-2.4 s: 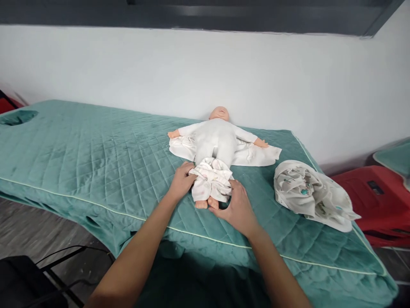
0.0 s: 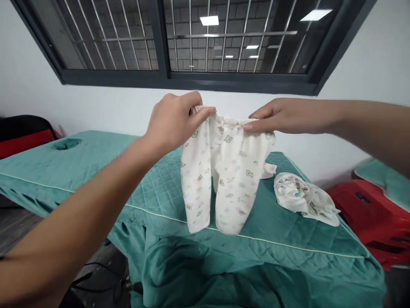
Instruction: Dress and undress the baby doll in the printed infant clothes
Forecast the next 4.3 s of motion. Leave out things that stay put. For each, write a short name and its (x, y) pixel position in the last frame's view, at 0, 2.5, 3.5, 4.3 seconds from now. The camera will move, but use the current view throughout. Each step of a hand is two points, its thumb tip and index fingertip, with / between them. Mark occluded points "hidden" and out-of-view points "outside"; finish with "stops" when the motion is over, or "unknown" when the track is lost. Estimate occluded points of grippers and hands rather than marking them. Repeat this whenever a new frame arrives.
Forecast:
white baby pants with beige print: (222, 167) (194, 184) (235, 175) (137, 190)
white baby shirt with beige print: (269, 170) (229, 168) (236, 184) (148, 197)
left hand: (212, 109)/(193, 118) (170, 161)/(175, 156) (227, 163)/(226, 150) (131, 190)/(118, 180)
right hand: (280, 68)/(271, 119) (207, 152)/(214, 155) (233, 185)/(229, 174) (194, 209)/(180, 196)

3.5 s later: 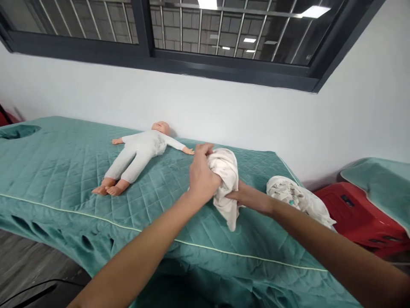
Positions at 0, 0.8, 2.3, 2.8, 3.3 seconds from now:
white baby pants with beige print: (224, 181) (91, 201) outside outside hidden
white baby shirt with beige print: (225, 190) (102, 214) outside outside hidden
left hand: (216, 166)/(216, 149) (88, 198)/(68, 185) outside unknown
right hand: (221, 193)/(217, 178) (173, 221)/(156, 205) (214, 219)/(207, 206) (233, 208)/(230, 196) unknown

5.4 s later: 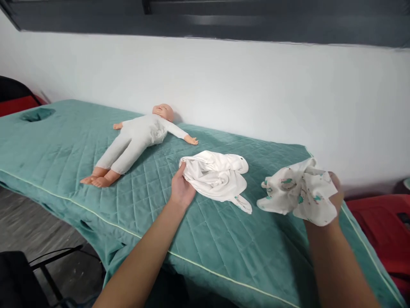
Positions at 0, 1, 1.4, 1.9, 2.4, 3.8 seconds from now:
white baby shirt with teal print: (216, 175) (217, 181) (214, 190) (248, 257) (256, 191) (230, 185)
white baby pants with teal print: (298, 192) (333, 249) (350, 257) stops
left hand: (187, 160)/(194, 157) (193, 166)/(198, 161) (202, 158)/(200, 158) (243, 129)/(253, 135) (193, 146)/(193, 143) (213, 164)/(210, 152)
right hand: (309, 171)/(306, 180) (318, 235)/(305, 215) (308, 233)/(296, 207) (274, 146)/(250, 139) (339, 176)/(312, 167) (239, 173)/(249, 164)

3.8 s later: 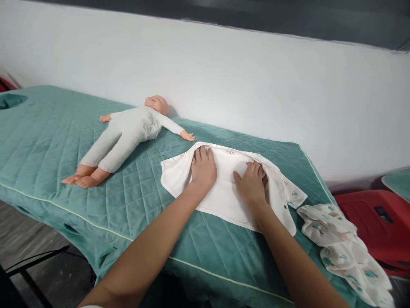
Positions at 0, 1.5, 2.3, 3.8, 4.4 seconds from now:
white baby shirt with teal print: (229, 184) (228, 173) (228, 175) (223, 173) (225, 176)
left hand: (211, 162)/(208, 148) (222, 165)/(212, 154) (174, 153)/(173, 154) (180, 160)/(181, 155) (179, 159)/(179, 156)
right hand: (238, 171)/(247, 162) (236, 166)/(243, 158) (221, 199)/(224, 181) (235, 179)/(228, 169) (292, 171)/(296, 167)

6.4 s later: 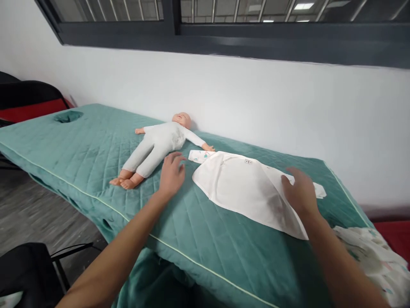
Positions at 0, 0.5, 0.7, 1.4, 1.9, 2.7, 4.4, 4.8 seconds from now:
baby doll: (163, 139) (163, 139) (163, 136) (264, 172) (250, 176) (256, 186) (268, 183) (270, 182)
white baby shirt with teal print: (247, 187) (247, 187) (247, 187) (247, 187) (247, 187) (224, 187) stops
left hand: (181, 165)/(186, 159) (149, 139)/(151, 142) (152, 133)/(156, 141) (257, 173)/(253, 168) (231, 163)/(232, 171) (218, 159)/(217, 161) (214, 160)/(210, 160) (224, 164)/(223, 165)

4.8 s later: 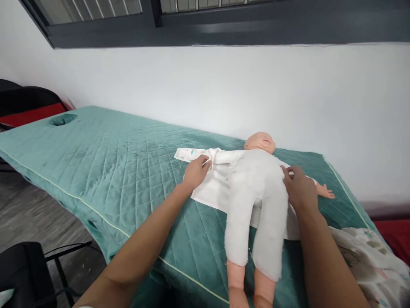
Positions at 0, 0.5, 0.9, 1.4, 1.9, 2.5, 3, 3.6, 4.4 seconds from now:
baby doll: (258, 178) (244, 173) (240, 177) (240, 178) (241, 177) (235, 175) (238, 178) (229, 163) (227, 163)
white baby shirt with teal print: (215, 184) (215, 174) (217, 166) (220, 161) (224, 164) (226, 168) (226, 168) (275, 208) (278, 197)
left hand: (209, 161)/(210, 161) (230, 149)/(232, 154) (239, 154)/(240, 155) (240, 169)/(244, 169) (249, 157)/(247, 153) (219, 194)/(218, 201) (283, 145)/(286, 146) (278, 169)/(286, 168) (275, 168)/(282, 167)
right hand: (282, 168)/(283, 172) (265, 166)/(267, 163) (254, 170)/(254, 160) (255, 171)/(256, 160) (254, 171)/(255, 160) (254, 171)/(255, 160) (252, 170)/(256, 158) (256, 179)/(252, 162) (306, 172)/(313, 179)

